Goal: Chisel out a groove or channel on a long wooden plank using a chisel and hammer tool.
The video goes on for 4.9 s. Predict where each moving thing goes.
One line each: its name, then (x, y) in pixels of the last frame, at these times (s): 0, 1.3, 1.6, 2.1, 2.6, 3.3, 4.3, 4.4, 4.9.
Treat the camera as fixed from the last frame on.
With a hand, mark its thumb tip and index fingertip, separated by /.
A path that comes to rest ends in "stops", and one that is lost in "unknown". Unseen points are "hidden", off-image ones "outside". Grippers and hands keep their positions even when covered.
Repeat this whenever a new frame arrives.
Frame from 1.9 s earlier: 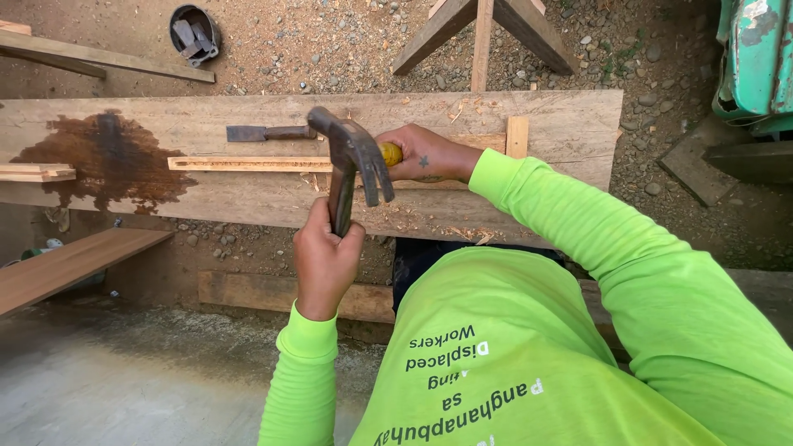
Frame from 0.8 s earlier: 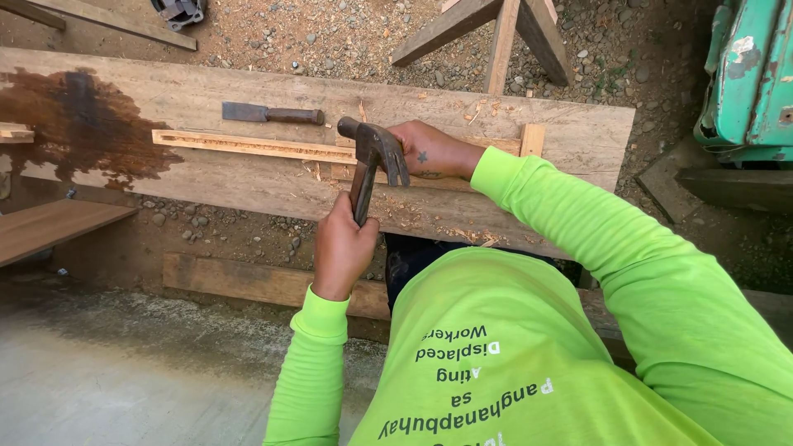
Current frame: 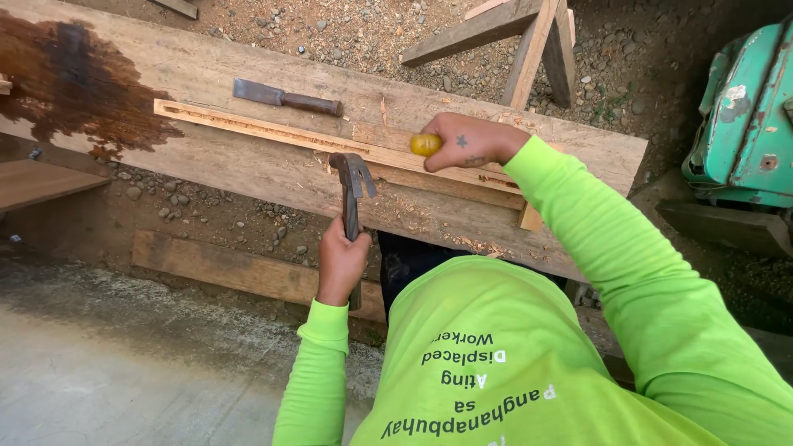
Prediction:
claw hammer: (351, 204) (389, 244) (392, 244) (394, 244) (395, 244) (390, 197) (299, 194) (397, 173) (372, 180)
yellow-handled chisel: (426, 145) (467, 137) (467, 138) (464, 139) (461, 140) (445, 156) (444, 152) (440, 154) (433, 155)
left hand: (363, 231)/(358, 229) (398, 278)/(393, 275) (400, 278)/(395, 274) (401, 277)/(396, 274) (402, 278)/(397, 275) (408, 235)/(395, 232) (367, 205)/(355, 204) (409, 209)/(395, 197) (401, 207)/(390, 201)
right hand: (430, 167)/(443, 162) (438, 148)/(459, 154) (438, 149)/(459, 154) (434, 152)/(456, 154) (433, 154)/(456, 155) (425, 175)/(444, 168) (425, 172)/(451, 168) (421, 173)/(444, 167) (420, 174)/(436, 167)

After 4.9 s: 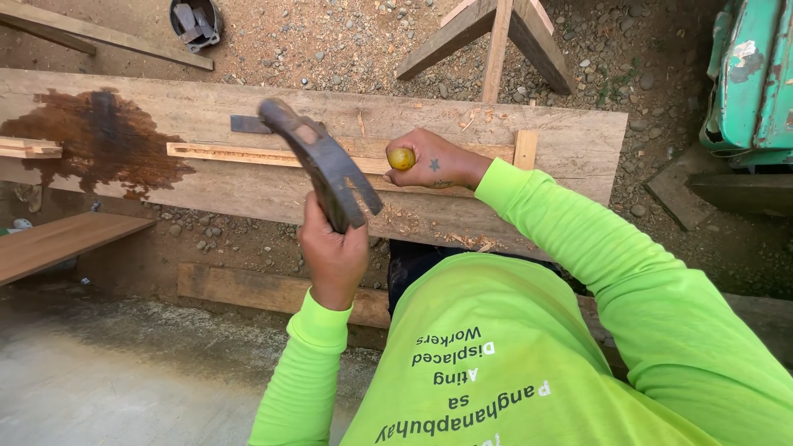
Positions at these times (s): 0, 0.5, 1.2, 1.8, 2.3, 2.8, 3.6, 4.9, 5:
claw hammer: (330, 186) (386, 180) (339, 220) (362, 245) (333, 258) (352, 267) (370, 260) (373, 255) (374, 251)
yellow-handled chisel: (401, 159) (406, 158) (412, 157) (434, 148) (343, 189) (446, 127) (417, 146) (412, 130) (413, 133)
left hand: (360, 208)/(349, 203) (385, 217)/(369, 212) (358, 245)/(351, 239) (378, 274)/(373, 273) (356, 275)/(350, 273) (370, 289)/(365, 290) (385, 288)/(379, 286) (388, 284)/(381, 285) (388, 280)/(382, 278)
right hand: (391, 178)/(407, 169) (401, 184)/(396, 173) (399, 181)/(426, 168) (416, 172)/(436, 166) (344, 193)/(357, 186) (420, 150)/(440, 147) (395, 162)/(417, 157) (394, 151)/(414, 147) (395, 154)/(416, 148)

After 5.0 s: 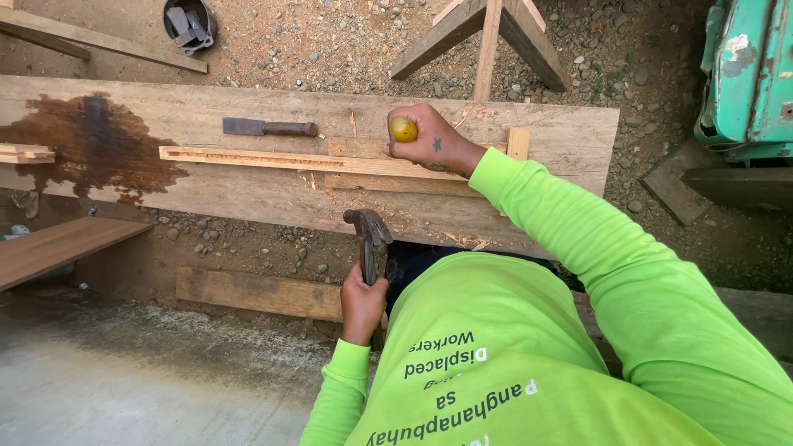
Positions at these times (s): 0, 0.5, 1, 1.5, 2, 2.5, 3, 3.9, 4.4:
claw hammer: (368, 249) (324, 178) (315, 172) (349, 173) (344, 179) (358, 179) (361, 177) (371, 246) (377, 254)
yellow-handled chisel: (403, 130) (385, 145) (383, 147) (391, 152) (386, 152) (393, 148) (394, 145) (514, 114) (441, 124)
left hand: (382, 278)/(377, 276) (349, 212)/(341, 210) (340, 211)/(332, 206) (361, 219)/(351, 211) (358, 220)/(348, 216) (371, 219)/(361, 214) (365, 219)/(352, 216) (382, 276)/(378, 275) (388, 285)/(384, 281)
right hand: (386, 151)/(405, 145) (373, 166)/(388, 160) (373, 168)/(388, 162) (375, 177)/(375, 166) (373, 174)/(381, 168) (378, 171)/(372, 163) (376, 167)/(375, 161) (489, 120)/(502, 123) (413, 137)/(430, 139)

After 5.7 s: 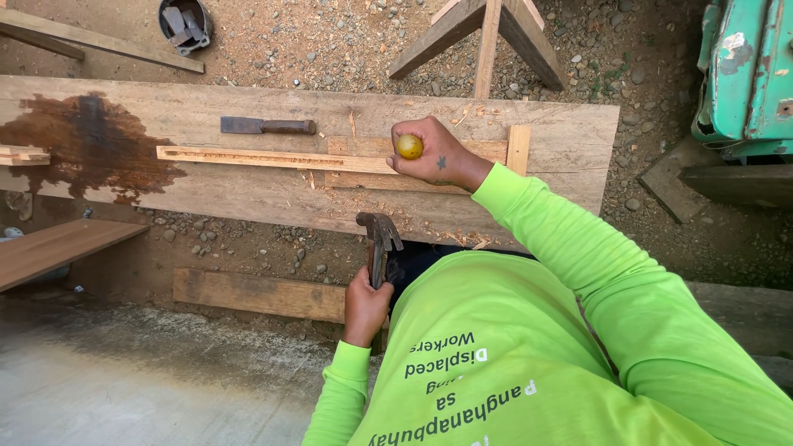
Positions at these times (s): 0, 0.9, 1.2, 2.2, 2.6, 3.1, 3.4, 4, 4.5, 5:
claw hammer: (379, 251) (380, 252) (380, 252) (358, 194) (290, 204) (336, 201) (372, 193) (373, 193) (364, 192) (340, 209)
yellow-handled chisel: (409, 146) (409, 148) (408, 149) (395, 163) (393, 162) (392, 165) (394, 164) (399, 163) (403, 162) (355, 157)
left hand: (388, 282)/(384, 278) (389, 284)/(386, 276) (388, 284)/(386, 275) (370, 223)/(361, 215) (342, 224)/(329, 223) (361, 233)/(350, 226) (373, 228)/(363, 223) (375, 231)/(362, 224) (373, 234)/(362, 226) (362, 237)/(357, 233)
right hand: (390, 161)/(410, 156) (390, 163)/(411, 157) (390, 164)/(410, 158) (384, 186)/(397, 178) (381, 184)/(401, 175) (384, 186)/(397, 177) (384, 187)/(394, 179) (387, 187)/(389, 180) (390, 189)/(386, 179) (351, 180)/(359, 173)

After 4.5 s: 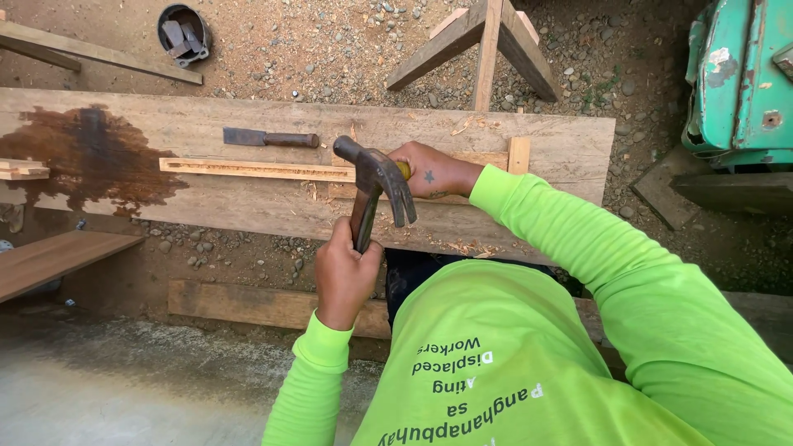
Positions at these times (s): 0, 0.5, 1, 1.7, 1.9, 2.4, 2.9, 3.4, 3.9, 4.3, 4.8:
claw hammer: (367, 201) (342, 218) (339, 255) (364, 263) (363, 268) (369, 267) (369, 267) (366, 264) (357, 251) (359, 198) (301, 199)
yellow-handled chisel: (404, 170) (356, 166) (444, 139) (424, 144) (425, 144) (407, 162) (401, 163) (385, 160) (386, 163) (393, 169) (391, 167)
left hand: (376, 242)/(365, 234) (365, 245)/(360, 241) (361, 280)/(356, 278) (382, 294)/(377, 292) (380, 298)/(376, 293) (386, 298)/(381, 294) (386, 298)/(380, 296) (384, 294)/(380, 290) (374, 280)/(369, 278) (373, 233)/(362, 227) (347, 223)/(336, 217)
right hand: (391, 197)/(387, 187) (353, 189)/(360, 182) (430, 176)/(444, 161) (405, 175)/(426, 166) (398, 169)/(422, 166) (387, 182)/(412, 176) (383, 185)/(409, 176) (371, 185)/(385, 174) (372, 188)/(392, 176) (377, 193)/(386, 183) (377, 192)/(398, 180)

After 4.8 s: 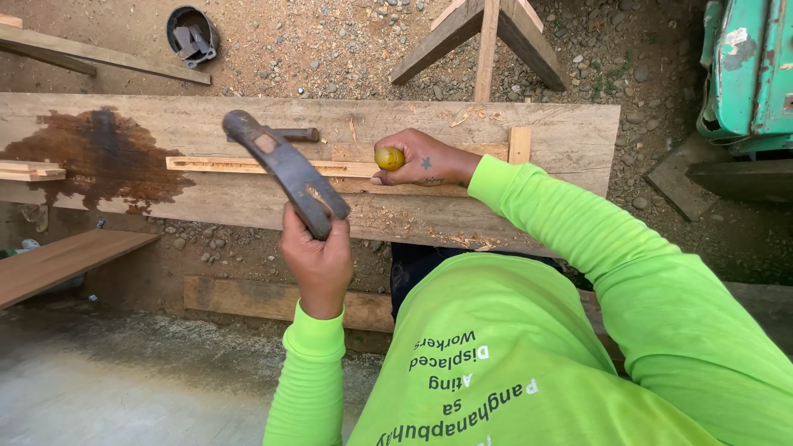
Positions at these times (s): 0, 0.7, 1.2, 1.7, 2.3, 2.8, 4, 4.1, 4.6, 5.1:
claw hammer: (297, 188) (370, 185) (362, 185) (367, 185) (339, 209) (373, 241) (376, 246) (380, 245) stops
yellow-handled chisel: (389, 159) (392, 160) (394, 160) (394, 159) (394, 158) (493, 158) (418, 135) (416, 138) (413, 142) (410, 147)
left hand: (343, 212)/(332, 207) (374, 229)/(361, 222) (367, 228)/(356, 222) (366, 228)/(352, 222) (362, 239)/(356, 235) (384, 274)/(380, 272) (391, 277)/(386, 277) stops
right hand: (375, 184)/(396, 172) (381, 185)/(380, 177) (380, 186)/(379, 177) (379, 185)/(379, 177) (384, 184)/(400, 173) (466, 182)/(481, 176) (392, 154)/(415, 154) (391, 155)/(415, 156) (388, 160)/(413, 160) (386, 163)/(410, 162)

